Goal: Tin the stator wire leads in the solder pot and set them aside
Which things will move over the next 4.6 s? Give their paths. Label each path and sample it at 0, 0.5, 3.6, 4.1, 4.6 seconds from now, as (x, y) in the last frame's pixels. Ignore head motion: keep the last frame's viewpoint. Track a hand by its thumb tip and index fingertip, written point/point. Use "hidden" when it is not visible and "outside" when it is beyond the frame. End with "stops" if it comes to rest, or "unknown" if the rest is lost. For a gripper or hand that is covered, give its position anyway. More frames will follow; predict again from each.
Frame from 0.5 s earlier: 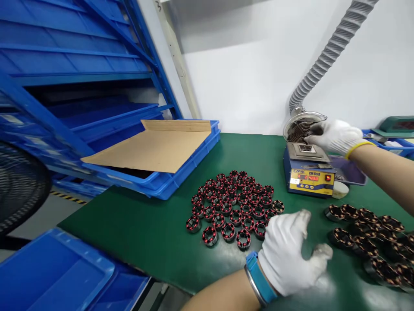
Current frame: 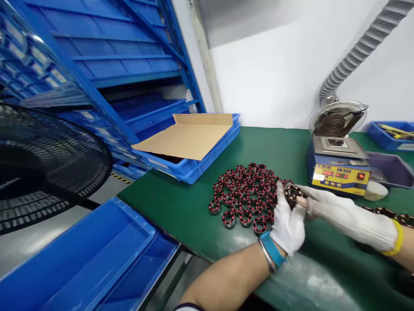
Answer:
copper-wound stator ring: (293, 194) (330, 156) hidden hidden hidden
left hand: (303, 202)/(282, 182) (329, 232)/(307, 189) unknown
right hand: (296, 196)/(297, 194) (330, 156)/(333, 153) unknown

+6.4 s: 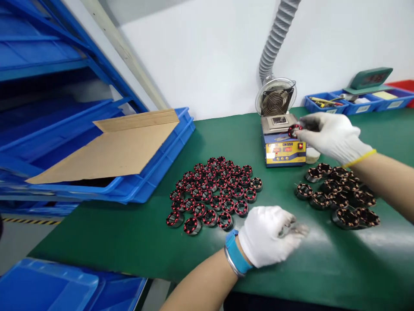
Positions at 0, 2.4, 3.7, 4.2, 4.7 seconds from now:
red-wound stator ring: (296, 131) hidden (289, 113) hidden hidden
copper-wound stator ring: (256, 184) (256, 184) (256, 184) (256, 184) (264, 195)
left hand: (304, 231)/(293, 227) (277, 206)/(264, 182) (272, 200)/(258, 181) (266, 200)/(254, 183) (266, 202)/(265, 195)

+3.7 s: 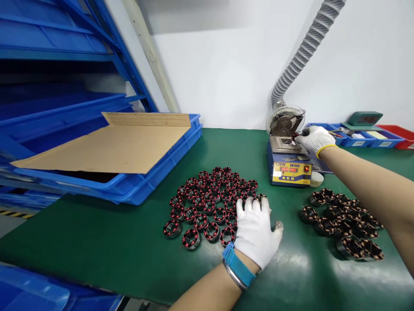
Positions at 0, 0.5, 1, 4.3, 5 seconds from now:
copper-wound stator ring: (261, 199) (261, 199) (269, 214) hidden (304, 230)
left hand: (278, 221)/(265, 198) (271, 220)/(260, 200) (271, 221)/(270, 214) (287, 209)/(288, 236) (301, 230)/(288, 236)

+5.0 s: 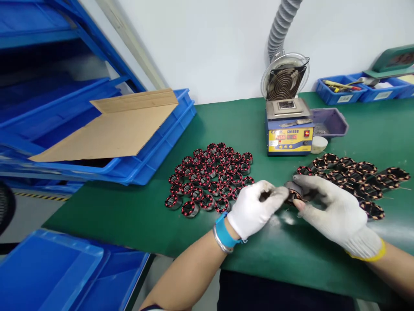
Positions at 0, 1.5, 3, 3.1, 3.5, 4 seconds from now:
copper-wound stator ring: (293, 195) (288, 92) hidden (283, 114) (298, 91) (296, 95)
left hand: (286, 195)/(274, 202) (311, 238)/(290, 225) (273, 188)/(254, 159) (277, 194)/(263, 162) (281, 197)/(269, 166) (277, 195)/(265, 170)
right hand: (294, 197)/(292, 179) (280, 97)/(296, 89) unknown

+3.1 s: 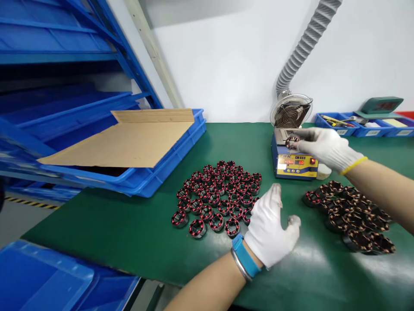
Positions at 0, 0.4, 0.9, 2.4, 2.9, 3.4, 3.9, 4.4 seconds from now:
copper-wound stator ring: (292, 143) (304, 124) (302, 127) hidden hidden hidden hidden hidden
red-wound stator ring: hidden hidden hidden (264, 205) (277, 227) (280, 219) (288, 218) (286, 218)
left hand: (291, 218)/(277, 185) (293, 222)/(282, 190) (289, 220)/(277, 193) (270, 217)/(264, 205) (272, 225)/(271, 225) (272, 221)/(272, 219) (296, 229)/(286, 202) (293, 224)/(282, 202)
right hand: (294, 139)/(299, 131) (301, 126)/(306, 121) (298, 127)/(304, 124) unknown

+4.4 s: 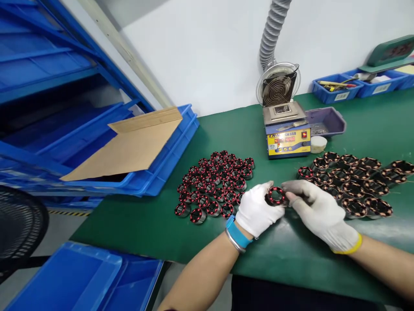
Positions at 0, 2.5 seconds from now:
red-wound stator ring: (276, 196) (284, 88)
left hand: (283, 201)/(273, 182) (305, 221)/(286, 214)
right hand: (289, 193)/(284, 187) (280, 99)/(285, 89)

